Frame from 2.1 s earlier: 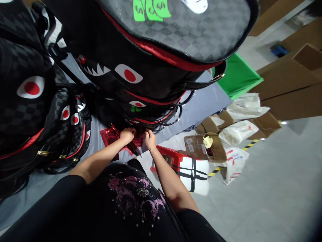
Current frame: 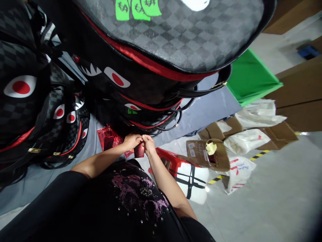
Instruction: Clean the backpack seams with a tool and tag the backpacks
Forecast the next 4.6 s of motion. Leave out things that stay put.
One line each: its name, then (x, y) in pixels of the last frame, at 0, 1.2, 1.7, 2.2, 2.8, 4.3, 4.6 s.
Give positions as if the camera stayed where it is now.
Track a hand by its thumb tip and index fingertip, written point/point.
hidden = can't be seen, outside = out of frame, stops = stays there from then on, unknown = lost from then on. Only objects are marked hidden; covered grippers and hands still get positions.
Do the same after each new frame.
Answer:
red hang tag with yellow label: (139, 149) (124, 156) (127, 158) (129, 161) (163, 164) (154, 153) (141, 155)
left hand: (141, 138)/(142, 141) (143, 137)/(140, 134) unknown

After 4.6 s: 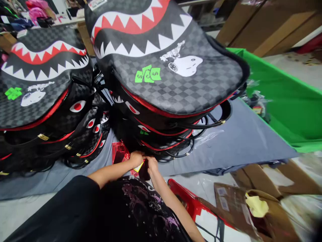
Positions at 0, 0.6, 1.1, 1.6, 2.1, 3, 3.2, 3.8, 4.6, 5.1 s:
red hang tag with yellow label: (141, 168) (135, 165) (130, 162) (136, 166) stops
red hang tag with yellow label: hidden hidden hidden (128, 160) (139, 169) (153, 167) (154, 168) (142, 161) (153, 168) hidden
left hand: (145, 156)/(144, 155) (144, 157)/(144, 156) (136, 155)/(137, 154) (126, 145)/(125, 144) (129, 144)/(120, 132) (151, 155)/(155, 154) (156, 156)/(158, 157) (146, 152)/(147, 152) (154, 157)/(156, 159) (161, 166)/(163, 168)
right hand: (145, 155)/(147, 156) (146, 152)/(146, 153) (146, 155)/(146, 158) (130, 154)/(128, 156) (142, 161)/(141, 165) (160, 157)/(159, 154) (168, 157)/(165, 158) (160, 166)/(160, 166) (156, 156)/(159, 157) (160, 163)/(163, 164)

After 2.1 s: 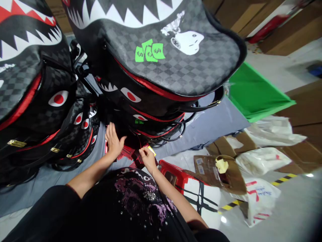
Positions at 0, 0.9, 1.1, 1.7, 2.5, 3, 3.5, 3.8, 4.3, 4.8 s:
red hang tag with yellow label: (138, 158) (151, 154) (152, 155) (141, 151) (152, 155) hidden hidden hidden hidden (154, 155)
left hand: (125, 136)/(114, 125) (148, 143)/(151, 141) (154, 144)/(155, 144) (145, 141)/(146, 141) (152, 145)/(155, 146) (160, 151)/(161, 153) (158, 150)/(160, 151) (157, 149)/(158, 150) (156, 149)/(158, 150) (155, 145)/(154, 147)
right hand: (140, 150)/(140, 154) (158, 144)/(156, 141) (166, 142)/(162, 144) (160, 152)/(159, 152) (156, 143)/(157, 144) (159, 149)/(162, 149) (158, 147)/(161, 148) (157, 146)/(160, 147) (157, 146)/(159, 147) (157, 144)/(157, 145)

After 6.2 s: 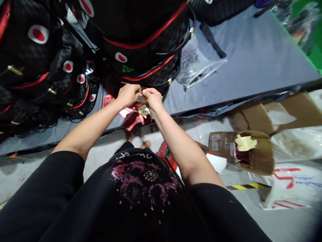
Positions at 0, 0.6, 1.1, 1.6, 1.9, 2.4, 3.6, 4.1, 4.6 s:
red hang tag with yellow label: (143, 110) (143, 113) (138, 113) (140, 109) (144, 101) (145, 104) stops
red hang tag with yellow label: hidden hidden hidden hidden hidden (120, 110) hidden (135, 137) (142, 139)
left hand: (141, 95)/(141, 95) (142, 97)/(142, 96) (135, 97)/(137, 98) (135, 97)/(138, 97) (141, 97)/(142, 94) (122, 110)/(123, 104) unknown
right hand: (142, 91)/(145, 93) (142, 94)/(145, 96) (136, 95)/(139, 96) (139, 94)/(140, 96) (145, 92)/(146, 94) (138, 118)/(138, 124) (144, 130)/(143, 130) unknown

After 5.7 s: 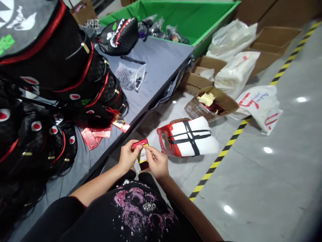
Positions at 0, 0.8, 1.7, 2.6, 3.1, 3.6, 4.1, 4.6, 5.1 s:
red hang tag with yellow label: (143, 152) (128, 154) (114, 127) (93, 115) (89, 118) (84, 103) (88, 99) (93, 97) (86, 108)
left hand: (142, 146)/(141, 143) (128, 156)/(130, 151) (111, 131)/(114, 125) (91, 113)/(95, 108) (85, 109)/(88, 111) (80, 98)/(83, 98) (87, 98)/(88, 94) (94, 94)/(93, 93) (79, 98)/(84, 94)
right hand: (147, 150)/(142, 148) (134, 159)/(132, 160) (114, 130)/(116, 133) (94, 108)/(97, 114) (85, 110)/(91, 116) (88, 93)/(93, 92) (90, 90)/(91, 90) (89, 89)/(93, 91) (93, 76)/(96, 78)

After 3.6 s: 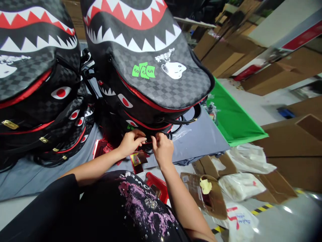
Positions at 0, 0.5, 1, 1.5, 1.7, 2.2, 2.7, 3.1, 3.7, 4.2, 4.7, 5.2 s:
red hang tag with yellow label: (140, 141) (145, 138) (150, 139) (142, 151) (140, 148) (146, 145) (148, 142) (137, 144) (137, 143) (148, 145) (146, 145) (145, 146)
left hand: (145, 138)/(146, 138) (145, 136)/(149, 134) (152, 135)/(153, 134) (148, 144)/(150, 135) (144, 140)/(144, 136) (149, 138)/(153, 135) (149, 141)/(154, 141) (127, 138)/(129, 137) (136, 142)/(138, 143) (149, 141)/(152, 141) (149, 138)/(151, 139) (148, 138)/(150, 139)
right hand: (152, 135)/(153, 134) (156, 136)/(156, 133) (156, 135)/(156, 135) (174, 133)/(173, 135) (173, 132)/(171, 134) (157, 133)/(155, 135) (155, 133)/(154, 136) (159, 133)/(158, 135) (158, 133)/(157, 135) (155, 134)/(154, 137) (154, 137)/(151, 140) (155, 139)/(151, 142)

